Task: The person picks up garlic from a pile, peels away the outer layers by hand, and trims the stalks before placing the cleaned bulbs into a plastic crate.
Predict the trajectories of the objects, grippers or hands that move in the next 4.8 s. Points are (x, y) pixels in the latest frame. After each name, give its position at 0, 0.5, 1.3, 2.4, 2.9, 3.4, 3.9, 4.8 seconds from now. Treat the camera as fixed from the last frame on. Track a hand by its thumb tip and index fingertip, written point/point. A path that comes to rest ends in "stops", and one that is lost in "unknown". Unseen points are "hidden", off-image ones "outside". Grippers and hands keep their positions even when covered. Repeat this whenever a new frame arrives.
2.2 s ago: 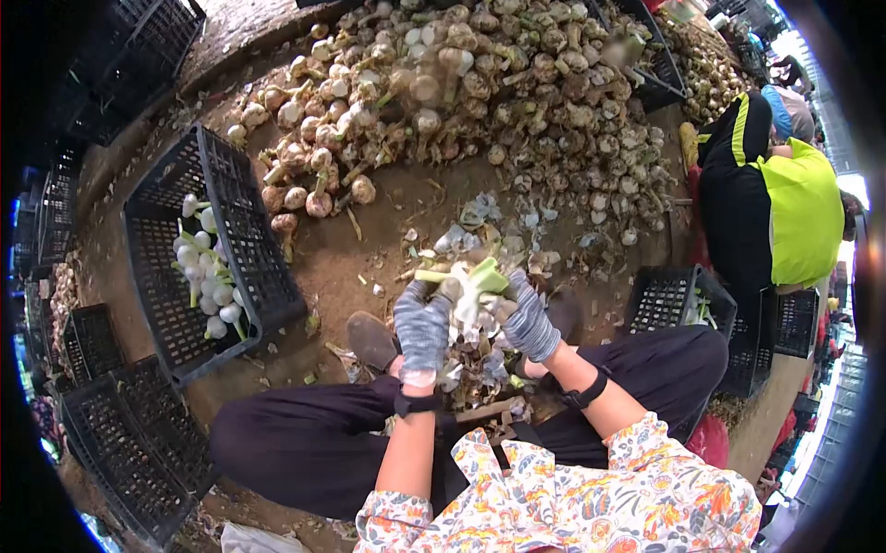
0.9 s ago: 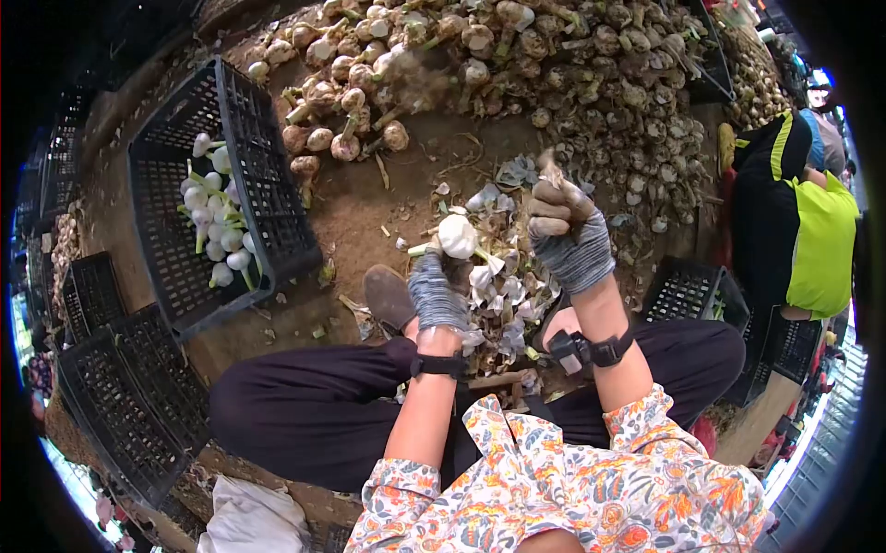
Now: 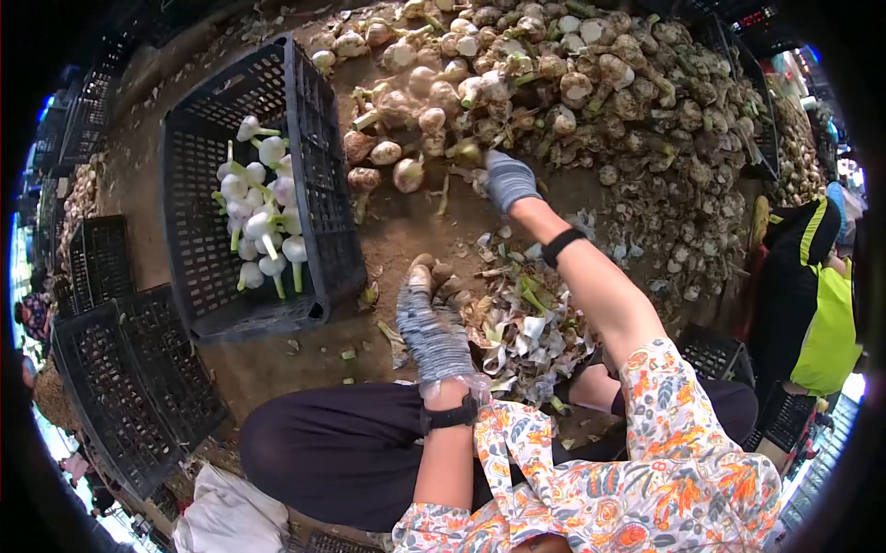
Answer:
garlic bulb with green stalk: (480, 180) (545, 281) (561, 317) (556, 299) (562, 309) (575, 326) (577, 329) (572, 320)
left hand: (417, 272)/(425, 262) (572, 317)/(536, 257) (538, 314)/(524, 304) (534, 309)/(542, 298) (537, 309)/(539, 304) (559, 314)/(549, 308) (564, 323)/(557, 310) (549, 320)/(543, 305)
right hand: (483, 171)/(490, 168) (575, 274)/(569, 267) (601, 329)/(596, 313) (672, 328)/(648, 308) (616, 296)/(621, 278) (606, 328)/(600, 316) (592, 328)/(595, 312) (601, 321)/(587, 308)

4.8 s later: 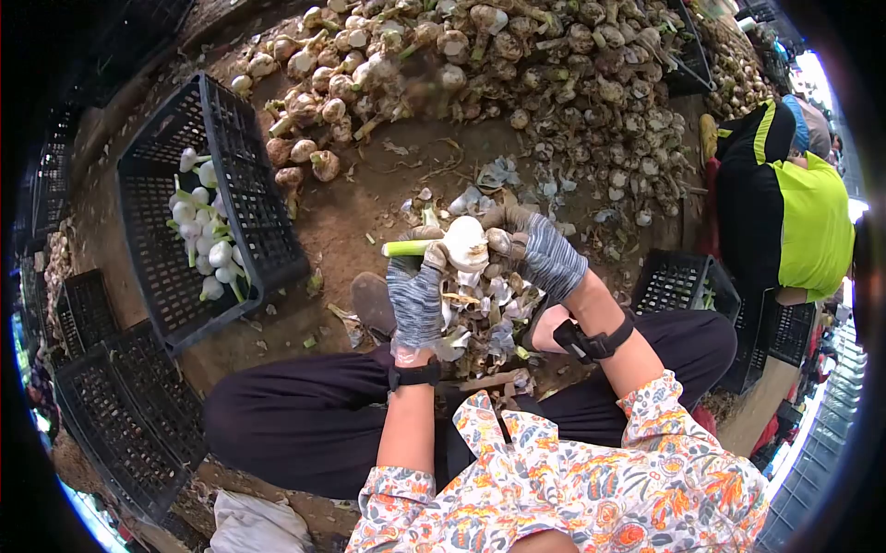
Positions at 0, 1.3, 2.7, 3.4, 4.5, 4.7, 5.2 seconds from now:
garlic bulb with green stalk: (465, 243) (221, 247) hidden hidden hidden hidden hidden
garlic bulb with green stalk: (325, 166) (325, 166) (527, 232) (561, 264) (494, 266) (506, 273) (520, 281)
left hand: (440, 247)/(434, 236) (225, 285)/(246, 246) (605, 257)/(599, 238) (685, 340)/(675, 316) (534, 278)/(559, 276) (545, 292)/(552, 265) (577, 305)/(559, 265)
right hand: (490, 235)/(481, 230) (355, 201)/(360, 185) (608, 299)/(596, 282) (653, 310)/(648, 288) (612, 302)/(609, 283) (610, 316)/(607, 276) (606, 311)/(593, 281)

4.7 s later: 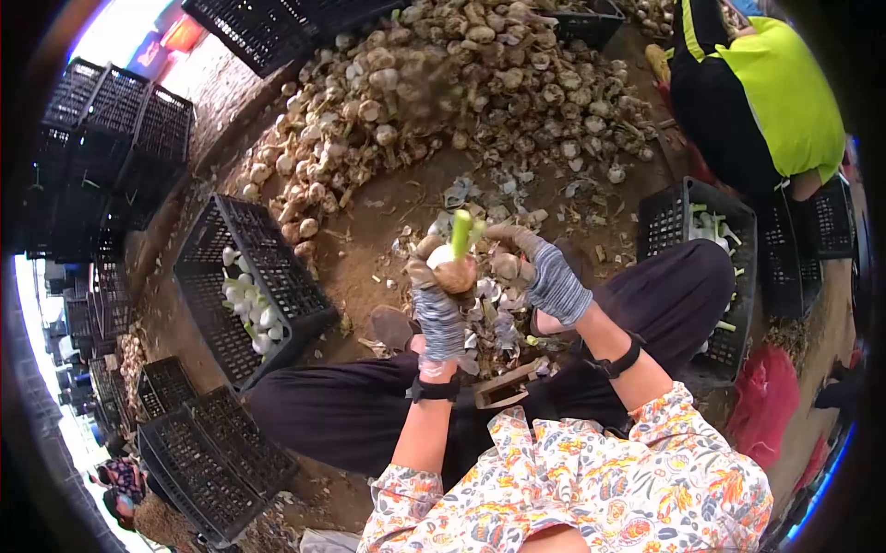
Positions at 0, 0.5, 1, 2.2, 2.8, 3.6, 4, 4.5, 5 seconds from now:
garlic bulb with green stalk: (451, 268) (461, 270) (467, 276) (457, 262) (461, 261) (471, 262) (446, 269) (304, 291) hidden
left hand: (408, 263)/(440, 245) (439, 265)/(444, 243) (435, 251)/(465, 249) (442, 261)/(440, 236) (447, 257)/(450, 241) (462, 278)/(454, 250) (422, 265)/(437, 248) (281, 301)/(299, 282) (232, 276)/(242, 267)
right hand: (491, 266)/(491, 236) (484, 263)/(480, 244) (493, 275)/(493, 245) (490, 269)/(484, 252) (497, 271)/(490, 252) (495, 255)/(491, 244) (561, 208)/(538, 206) (438, 265)/(432, 261) (302, 263)/(296, 259)

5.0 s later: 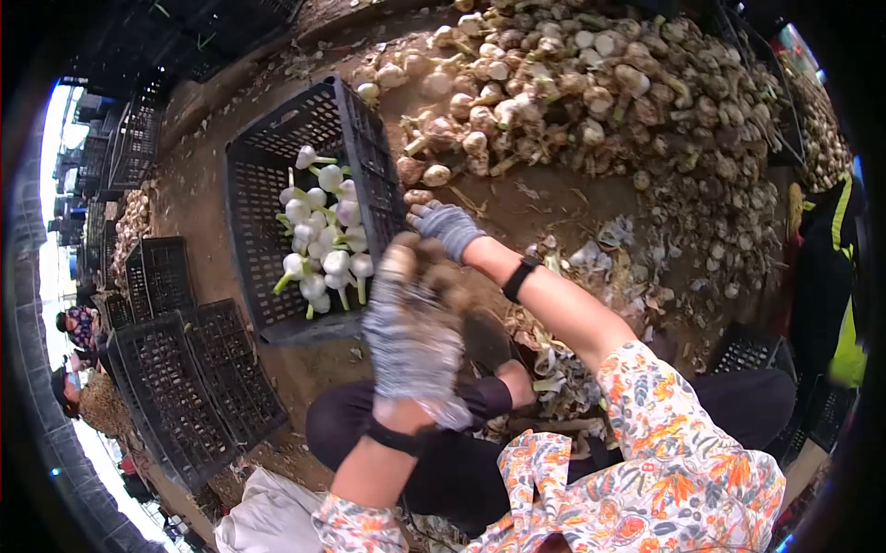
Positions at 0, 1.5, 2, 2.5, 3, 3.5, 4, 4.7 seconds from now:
garlic bulb with green stalk: (418, 200) (652, 313) (651, 312) (662, 306) (622, 316) (637, 321) (657, 346) (636, 306)
left hand: (398, 256)/(417, 244) (665, 356)/(648, 269) (664, 346)/(645, 273) (668, 322)/(651, 262) (608, 271)/(623, 295) (646, 320)/(634, 282) (667, 372)/(666, 344) (608, 289)/(609, 278)
right hand: (424, 224)/(416, 213) (676, 298)/(664, 280) (671, 316)/(659, 302) (679, 315)/(666, 301) (645, 339)/(650, 317) (658, 343)/(656, 325) (693, 304)/(674, 305) (674, 360)/(666, 338)

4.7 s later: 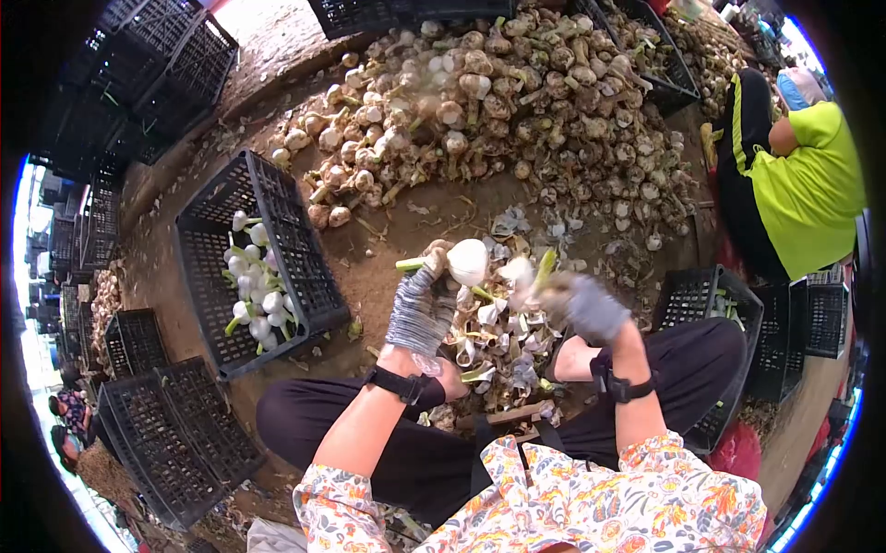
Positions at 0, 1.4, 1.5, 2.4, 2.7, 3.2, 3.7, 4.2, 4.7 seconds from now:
garlic bulb with green stalk: hidden (400, 242) (409, 251) (431, 255) (429, 261) (414, 277) (375, 241) hidden hidden
left hand: (432, 253)/(441, 247) (412, 265)/(379, 229) (422, 274)/(386, 232) (404, 276)/(384, 243) (403, 258)/(418, 257) (374, 283)/(384, 259) (340, 249)/(359, 245) (228, 290)/(249, 275) (276, 262)/(289, 253)
right hand: (546, 305)/(538, 290) (420, 220)/(416, 228) (432, 224)/(429, 227) (451, 258)/(447, 237) (469, 242)/(456, 236) (471, 214)/(443, 220) (484, 290)/(466, 282) (383, 238)/(381, 229) (329, 223)/(343, 214)

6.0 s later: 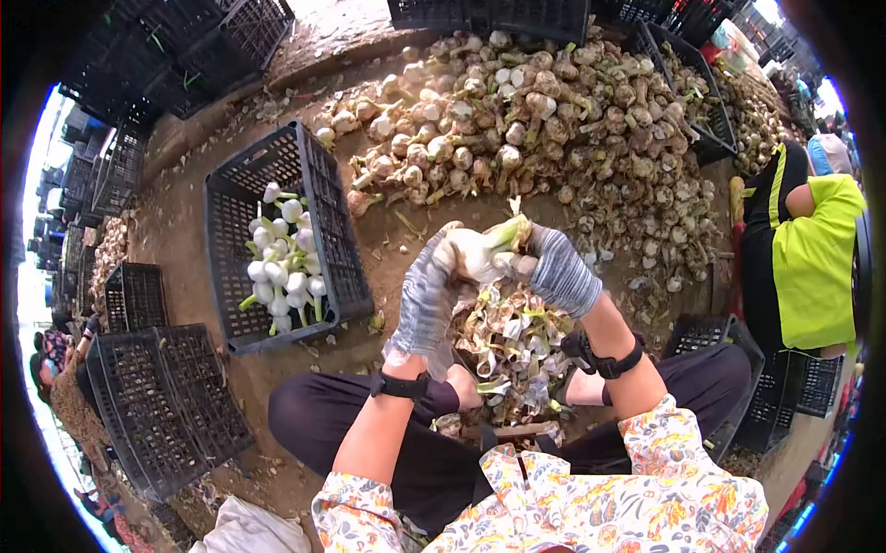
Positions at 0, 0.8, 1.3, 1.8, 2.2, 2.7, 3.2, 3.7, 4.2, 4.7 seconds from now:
garlic bulb with green stalk: (467, 254) (486, 282) (500, 258) (493, 290) (472, 266) (448, 260) (285, 254) hidden hidden hidden
garlic bulb with green stalk: hidden hidden hidden hidden hidden hidden (452, 276) (455, 276) (472, 267) (465, 289)
left hand: (447, 245)/(466, 235) (457, 245)/(482, 258) (499, 276)/(476, 243) (489, 280)/(486, 270) (439, 250)/(452, 245) (412, 254)/(430, 252) (253, 271)/(250, 270) (343, 251)/(339, 242) (483, 285)/(466, 250) (441, 243)/(459, 270)
right hand: (500, 261)/(495, 242) (524, 274)/(503, 261) (530, 269)/(535, 247) (538, 272)/(525, 261) (527, 314)/(503, 306) (479, 276)/(480, 262) (475, 271)/(476, 260) (454, 268)/(465, 264) (495, 262)/(490, 255) (495, 303)/(486, 290)

